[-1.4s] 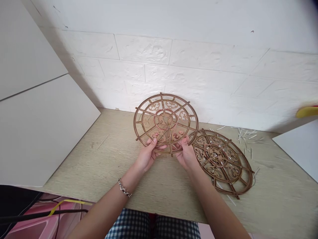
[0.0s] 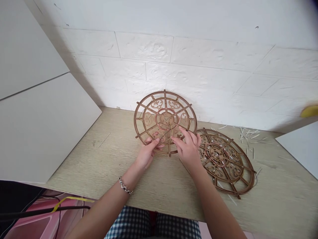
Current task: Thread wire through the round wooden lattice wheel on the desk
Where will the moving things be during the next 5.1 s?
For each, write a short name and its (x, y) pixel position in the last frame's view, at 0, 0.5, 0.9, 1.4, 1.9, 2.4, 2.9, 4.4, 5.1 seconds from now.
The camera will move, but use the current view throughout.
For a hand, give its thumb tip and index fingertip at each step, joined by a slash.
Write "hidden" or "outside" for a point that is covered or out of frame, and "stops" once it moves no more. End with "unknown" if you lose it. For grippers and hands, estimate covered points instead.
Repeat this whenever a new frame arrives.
round wooden lattice wheel: (166, 121) (169, 124) (168, 124) (167, 123) (167, 123) (160, 119) (159, 118) (165, 147) (159, 148)
left hand: (161, 139)/(159, 134) (161, 139)/(161, 136) (161, 139)/(161, 136) (160, 138)/(160, 135) (160, 139)/(160, 135) (155, 135)/(153, 131) (155, 136)/(153, 131) (143, 146)/(146, 145) (130, 131)/(134, 141)
right hand: (177, 140)/(172, 138) (177, 142)/(173, 145) (173, 145)/(170, 146) (171, 145)/(170, 147) (170, 144)/(169, 147) (170, 145)/(166, 144) (167, 147)/(167, 150) (194, 133)/(193, 132) (185, 137)/(184, 136)

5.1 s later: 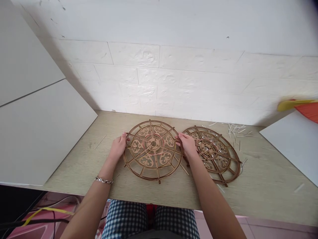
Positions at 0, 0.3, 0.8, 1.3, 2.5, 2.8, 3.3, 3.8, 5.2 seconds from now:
thin wooden stick: (184, 169) (184, 169) (184, 169) (184, 169) (189, 121) (159, 127) (156, 130) (155, 131) hidden
left hand: (125, 132)/(130, 141) (125, 138)/(131, 139) (129, 136)/(130, 136) (133, 132)/(129, 133) (145, 125)/(148, 122) (147, 131)/(150, 130) (154, 137)/(153, 139) (154, 137)/(154, 139) unknown
right hand: (177, 135)/(177, 134) (176, 138)/(175, 134) (178, 138)/(175, 139) (176, 136)/(174, 134) (188, 125)/(185, 118) (158, 127)/(156, 132) (155, 132)/(154, 136) (155, 133)/(154, 137) unknown

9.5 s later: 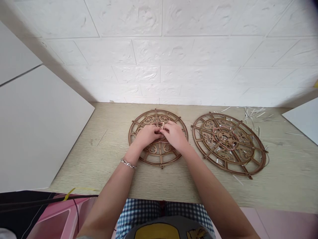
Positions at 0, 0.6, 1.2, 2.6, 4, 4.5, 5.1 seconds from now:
thin wooden stick: (163, 126) (166, 123) (159, 128) (158, 126) (159, 128) (157, 128) (157, 130)
left hand: (162, 135)/(159, 137) (162, 136)/(161, 132) (157, 138)/(153, 138) (158, 140)/(155, 134) (157, 138)/(155, 136) stops
right hand: (160, 130)/(163, 133) (163, 125)/(164, 130) (158, 128)/(156, 132) (157, 127)/(157, 131) (155, 132)/(158, 134) stops

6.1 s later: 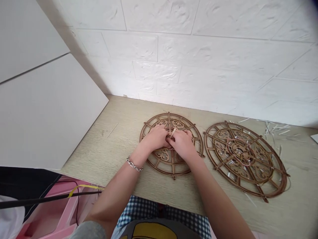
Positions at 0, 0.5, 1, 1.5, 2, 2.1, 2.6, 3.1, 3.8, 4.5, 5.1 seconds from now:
thin wooden stick: (173, 133) (171, 138) (172, 135) (182, 130) (174, 135) (176, 135) (175, 137) (177, 136) (184, 155) (183, 154) (198, 148)
right hand: (169, 138)/(169, 142) (170, 140)/(169, 144) (168, 139)/(168, 143) (173, 129)/(174, 134) (171, 137)/(172, 140) (170, 138)/(171, 141) (171, 136)/(171, 139) (170, 137)/(171, 139) (176, 147)/(183, 158) (176, 147)/(182, 156) (191, 134)/(188, 147)

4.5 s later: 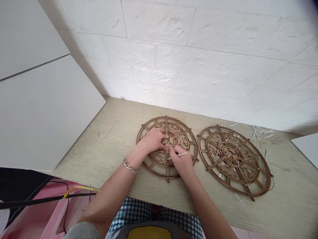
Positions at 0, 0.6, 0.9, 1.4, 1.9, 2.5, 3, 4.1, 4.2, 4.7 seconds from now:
round wooden lattice wheel: (166, 144) (166, 144) (166, 144) (166, 144) (166, 144) (166, 144) (166, 143) (168, 132) stops
thin wooden stick: (178, 155) (192, 149) (182, 139) (190, 139) (186, 142) (204, 134) (198, 136) (203, 134) (201, 134) (167, 154)
left hand: (166, 148)/(165, 140) (165, 149)/(164, 141) (165, 148)/(164, 141) (165, 148)/(165, 140) (165, 148)/(165, 140) (158, 126)/(157, 127) (142, 122)/(139, 126) (145, 112)/(147, 111) stops
right hand: (171, 148)/(177, 157) (186, 136)/(183, 149) (175, 131)/(174, 139) (182, 131)/(183, 142) (180, 134)/(181, 143) (199, 131)/(195, 131) (195, 137)/(193, 141) (198, 132)/(195, 132) (197, 132)/(197, 130) (167, 153)/(167, 156)

